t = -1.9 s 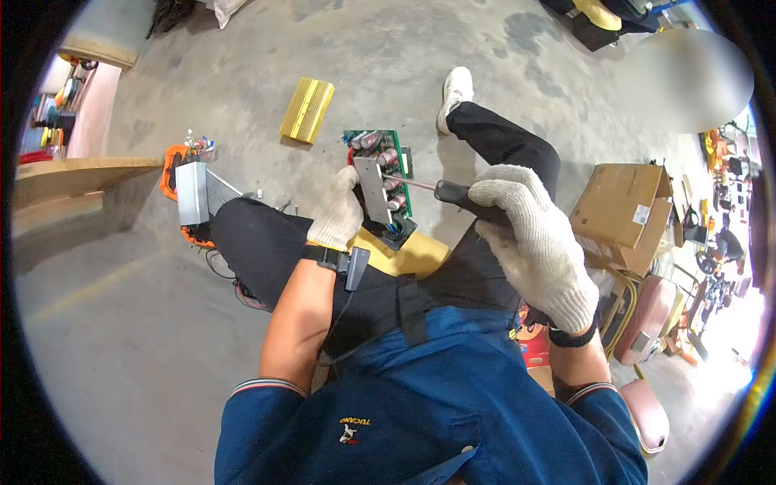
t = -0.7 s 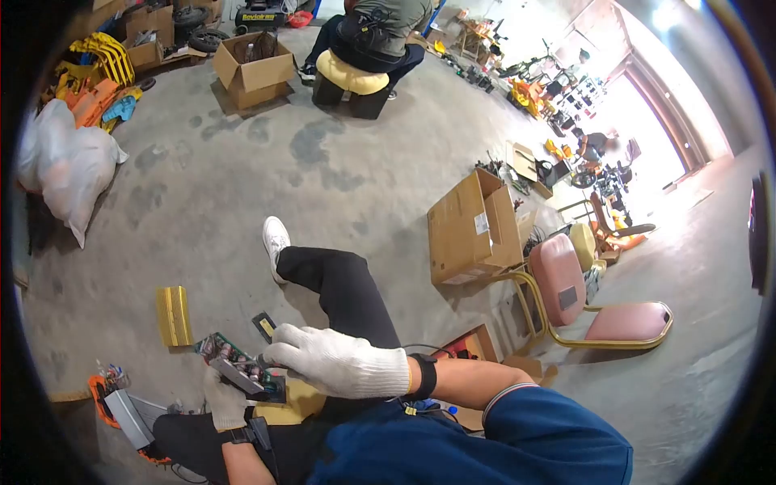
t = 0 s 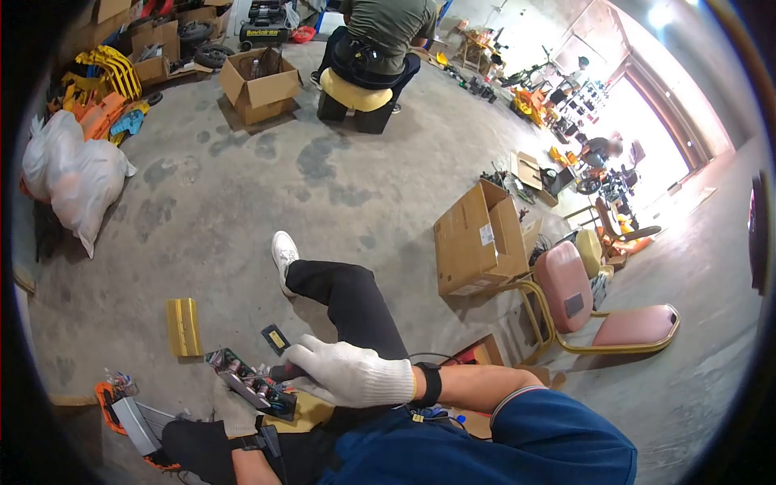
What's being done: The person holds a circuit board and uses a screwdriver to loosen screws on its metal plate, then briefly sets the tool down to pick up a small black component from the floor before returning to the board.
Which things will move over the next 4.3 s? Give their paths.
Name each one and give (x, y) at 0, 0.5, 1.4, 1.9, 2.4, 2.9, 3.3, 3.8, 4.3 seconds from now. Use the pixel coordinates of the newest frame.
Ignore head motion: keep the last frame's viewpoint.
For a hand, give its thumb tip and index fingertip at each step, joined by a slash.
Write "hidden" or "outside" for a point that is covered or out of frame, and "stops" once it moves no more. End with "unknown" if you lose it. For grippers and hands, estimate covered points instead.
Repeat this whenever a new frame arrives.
green circuit board with metal plate: (251, 383) (254, 376) (211, 392) (224, 389) (232, 385) (234, 386) (234, 378) (240, 383) (244, 381)
black and red screwdriver: (281, 372) (278, 371) (295, 271) (287, 282) (280, 279) (280, 279) (263, 289) (284, 351) (289, 357)
left hand: (221, 369)/(233, 367) (226, 368)/(234, 356) (184, 391)/(193, 379) (197, 382)/(206, 377) (209, 377)/(221, 376) (207, 379)/(221, 369) (200, 370)/(219, 356) (210, 369)/(217, 353) (212, 371)/(221, 356)
right hand: (301, 388)/(292, 364) (293, 376)/(291, 355) (304, 271)/(302, 275) (291, 278)/(294, 282) (280, 278)/(288, 285) (281, 278)/(288, 286) (269, 287)/(271, 293) (296, 353)/(292, 346) (305, 364)/(299, 350)

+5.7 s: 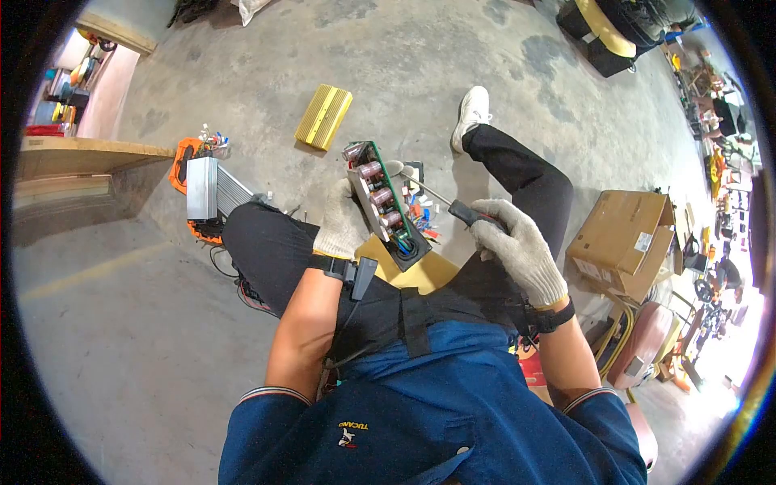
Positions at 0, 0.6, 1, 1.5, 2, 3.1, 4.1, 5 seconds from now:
black and red screwdriver: (463, 212) (466, 208) (481, 202) (484, 198) (467, 201) (464, 194) (473, 198) (472, 199)
left hand: (355, 175)/(393, 164) (351, 178)/(395, 162) (361, 170)/(372, 157) (364, 167)/(373, 155) (370, 173)/(386, 162) (376, 176)/(397, 165) stops
right hand: (478, 229)/(475, 214) (480, 225)/(482, 207) (500, 219)/(501, 201) (510, 221)/(517, 190) (491, 226)/(498, 192) (499, 218)/(496, 173) (505, 205)/(522, 170) (504, 218)/(520, 174)

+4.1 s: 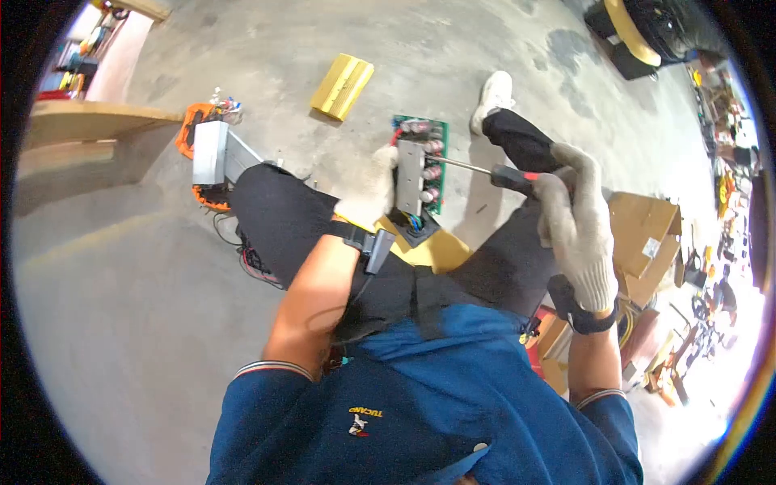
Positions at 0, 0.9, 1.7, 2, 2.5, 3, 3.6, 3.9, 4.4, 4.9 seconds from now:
green circuit board with metal plate: (417, 176) (418, 174) (418, 174) (420, 175) (420, 175) (420, 171) (417, 169) (411, 167) (366, 145) (365, 149)
black and red screwdriver: (507, 177) (506, 178) (499, 183) (502, 182) (501, 179) (502, 180) (496, 174) (496, 175) (496, 145) (454, 177)
left hand: (407, 150)/(428, 135) (404, 150)/(431, 140) (404, 151)/(432, 142) (406, 151)/(429, 133) (404, 151)/(428, 135) (406, 149)/(432, 139) (404, 152)/(430, 142) (392, 141)/(420, 134) (341, 128)/(354, 111) (348, 131)/(354, 123)
right hand: (540, 188)/(558, 155) (537, 201)/(555, 159) (532, 216)/(540, 174) (534, 213)/(540, 182) (530, 203)/(544, 168) (532, 205)/(550, 169) (529, 203)/(537, 169) (534, 195)/(534, 166) (504, 148)/(502, 162) (452, 176)/(459, 193)

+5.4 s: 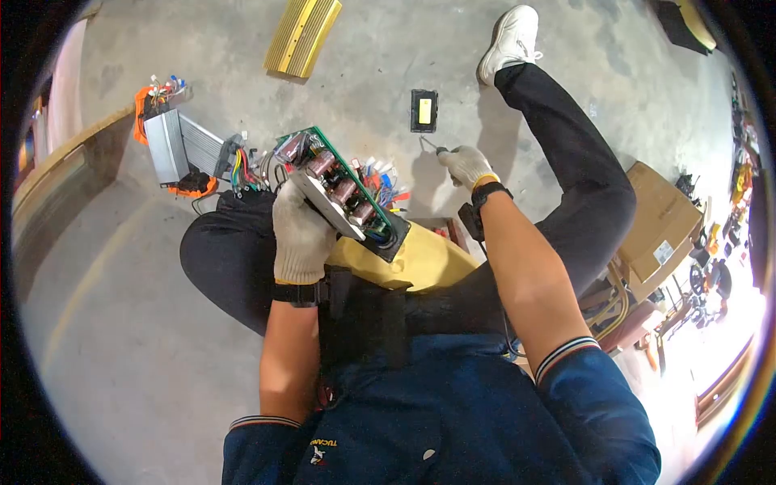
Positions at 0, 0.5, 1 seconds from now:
green circuit board with metal plate: (341, 193) (339, 196) (339, 231)
black and red screwdriver: (443, 153) (447, 149) (476, 221)
left hand: (321, 174)/(326, 159) (298, 165)/(318, 153) (286, 192)/(321, 172)
right hand: (439, 155)/(451, 170) (446, 152)/(454, 162) (499, 251)/(483, 220)

